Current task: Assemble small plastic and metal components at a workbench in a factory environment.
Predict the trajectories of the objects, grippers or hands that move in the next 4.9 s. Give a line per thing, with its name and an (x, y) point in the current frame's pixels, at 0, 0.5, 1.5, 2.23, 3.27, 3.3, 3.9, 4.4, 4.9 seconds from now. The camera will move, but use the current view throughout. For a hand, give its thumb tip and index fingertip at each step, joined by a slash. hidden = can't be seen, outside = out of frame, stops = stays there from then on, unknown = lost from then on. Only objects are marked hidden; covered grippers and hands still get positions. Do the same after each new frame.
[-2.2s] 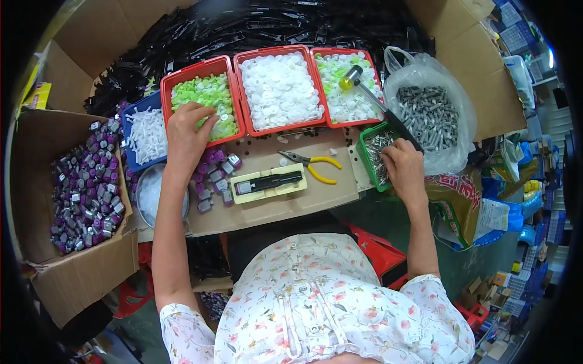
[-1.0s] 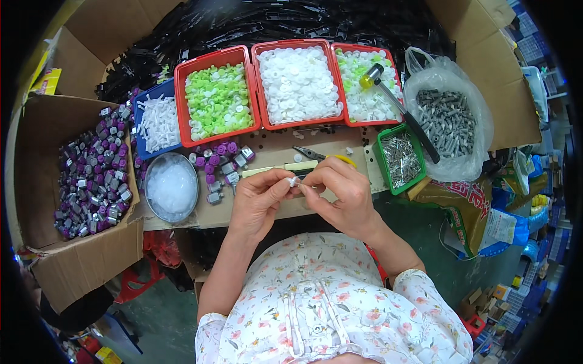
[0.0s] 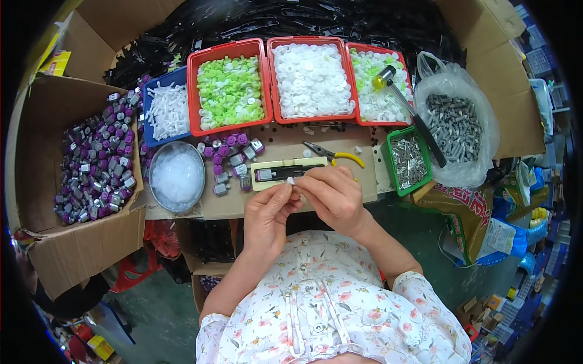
small white plastic gear: (291, 180) (284, 190) (281, 175) (279, 171) (279, 173) (280, 174) hidden hidden hidden
left hand: (281, 187)/(291, 185) (284, 196)/(282, 191) (280, 184)/(277, 166) (278, 190)/(277, 174) (278, 192)/(279, 177) (278, 192)/(280, 177) (281, 173)/(278, 163) (334, 177)/(333, 162) (286, 112)/(286, 110)
right hand: (302, 190)/(301, 181) (296, 191)/(292, 185) (292, 178)/(285, 169) (293, 177)/(286, 168) (291, 175)/(287, 168) (291, 174)/(287, 167) (359, 156)/(357, 146) (342, 166)/(341, 161) (368, 152)/(364, 141)

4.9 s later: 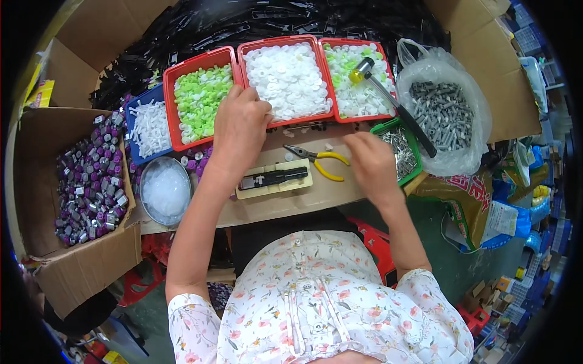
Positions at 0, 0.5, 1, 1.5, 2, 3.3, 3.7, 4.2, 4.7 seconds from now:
small white plastic gear: hidden hidden (267, 114) (296, 160) (295, 166) (261, 179) stops
left hand: (266, 116)/(265, 115) (259, 118)/(263, 118) (263, 115)/(261, 115) (289, 158)/(288, 156) (288, 169)/(289, 165) (247, 192)/(246, 185) (258, 199)/(260, 187) (263, 195)/(263, 187) (261, 199)/(264, 184)
right hand: (354, 149)/(347, 138) (397, 149)/(399, 148) (401, 148)/(402, 144) (314, 173)/(313, 164) (306, 174)/(305, 167) (347, 158)/(346, 149) (276, 180)/(276, 172) stops

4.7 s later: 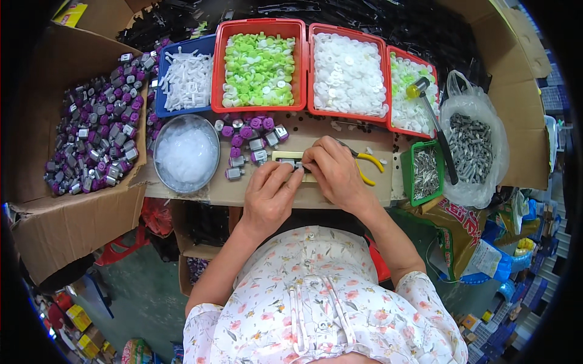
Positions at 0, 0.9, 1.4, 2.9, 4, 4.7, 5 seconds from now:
left hand: (288, 185)/(298, 170) (283, 190)/(295, 175) (288, 189)/(299, 172) (292, 185)/(299, 170) (291, 181)/(296, 173) (321, 189)/(332, 190) (323, 196)/(329, 189)
right hand: (310, 166)/(310, 160) (311, 168)/(307, 161) (311, 170)/(308, 164) (310, 168)/(308, 161) (385, 166)/(385, 158) (341, 212)/(340, 192) (334, 206)/(337, 195)

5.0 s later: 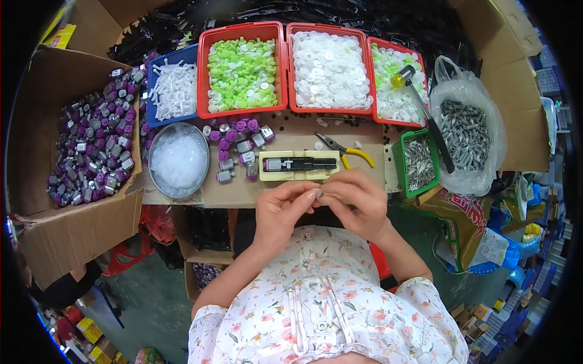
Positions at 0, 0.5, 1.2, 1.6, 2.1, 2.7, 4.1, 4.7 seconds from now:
small white plastic gear: (319, 193) (314, 190) (302, 175) (295, 166) (294, 166) (292, 165) hidden hidden
left hand: (313, 193)/(319, 186) (317, 201)/(315, 180) (295, 185)/(292, 165) (290, 185)/(287, 168) (289, 185)/(288, 171) (289, 189)/(292, 175) (282, 187)/(291, 174) (286, 182)/(292, 172)
right hand: (324, 202)/(325, 191) (323, 193)/(323, 185) (310, 177)/(310, 170) (305, 171)/(306, 165) (303, 164)/(305, 162) (305, 168)/(303, 163) (304, 178)/(302, 170) (378, 150)/(377, 141)

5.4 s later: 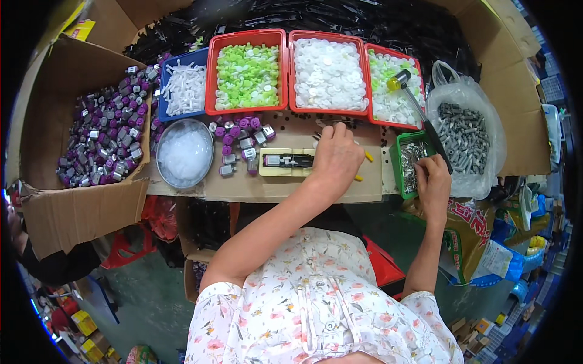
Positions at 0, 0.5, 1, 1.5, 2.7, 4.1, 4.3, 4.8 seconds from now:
small white plastic gear: hidden hidden hidden (363, 142) (344, 159) (329, 162) (326, 168) (322, 170)
left hand: (342, 159)/(343, 157) (344, 156)/(345, 154) (342, 147)/(347, 144) (357, 144)/(358, 139) (337, 161)/(339, 156) (326, 167)/(330, 149) (324, 176)/(329, 152) (320, 178)/(324, 157)
right hand: (421, 165)/(423, 162) (420, 169)/(422, 168) (415, 167)/(417, 163) (375, 160)/(378, 153) (345, 169)/(350, 160) (339, 170)/(341, 159) (336, 171)/(337, 165) (330, 173)/(332, 167)

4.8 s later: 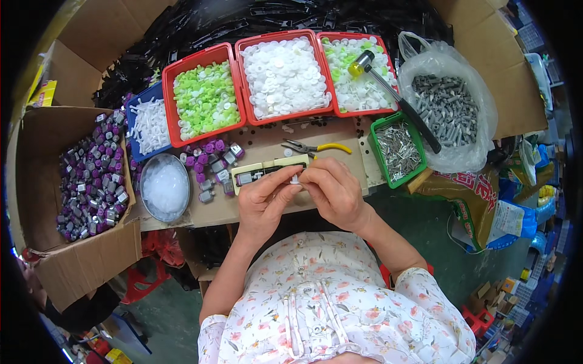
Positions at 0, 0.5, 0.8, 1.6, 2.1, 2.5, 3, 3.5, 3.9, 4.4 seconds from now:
small white plastic gear: (295, 179) (284, 171) (276, 173) (274, 173) hidden hidden hidden hidden hidden hidden
left hand: (297, 187)/(296, 165) (267, 192)/(261, 176) (266, 196)/(268, 180) (269, 195)/(272, 180) (265, 197)/(270, 178) (263, 193)/(267, 179) (239, 181)/(236, 166) (157, 144)/(153, 135) (171, 127)/(168, 118) (142, 110)/(144, 105)
right hand: (305, 181)/(304, 175) (293, 176)/(293, 170) (286, 175)/(283, 171) (285, 178)/(282, 172) (286, 180)/(278, 174) (283, 184)/(277, 175) (434, 107)/(427, 95) (446, 93)/(446, 88) (442, 97)/(443, 92) (433, 101)/(433, 94)

